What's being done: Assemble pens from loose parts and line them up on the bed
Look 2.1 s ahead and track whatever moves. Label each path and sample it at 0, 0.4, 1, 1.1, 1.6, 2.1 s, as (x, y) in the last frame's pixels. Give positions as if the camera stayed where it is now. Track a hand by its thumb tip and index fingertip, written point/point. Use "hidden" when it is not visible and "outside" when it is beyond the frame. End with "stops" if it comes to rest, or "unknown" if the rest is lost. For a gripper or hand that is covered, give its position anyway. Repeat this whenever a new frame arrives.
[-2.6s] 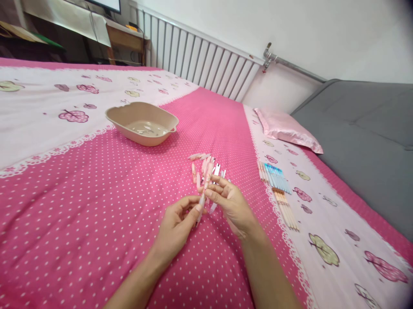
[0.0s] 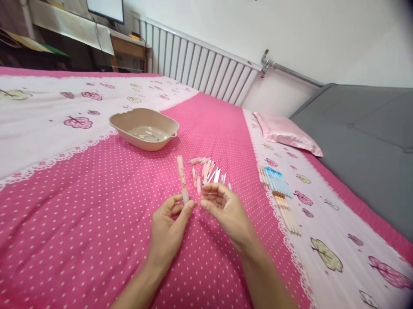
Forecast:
pale pink pen: (183, 181) (172, 181) (202, 172) (216, 173) (263, 208) (263, 224)
left hand: (195, 202)/(193, 197) (187, 199)/(183, 200) (178, 202)/(178, 196) (173, 207)/(175, 199) (166, 250)/(170, 224) (93, 230)/(96, 195)
right hand: (199, 201)/(202, 189) (180, 211)/(183, 207) (203, 192)/(203, 189) (216, 192)/(216, 188) (269, 232)/(265, 227) (277, 247)/(271, 243)

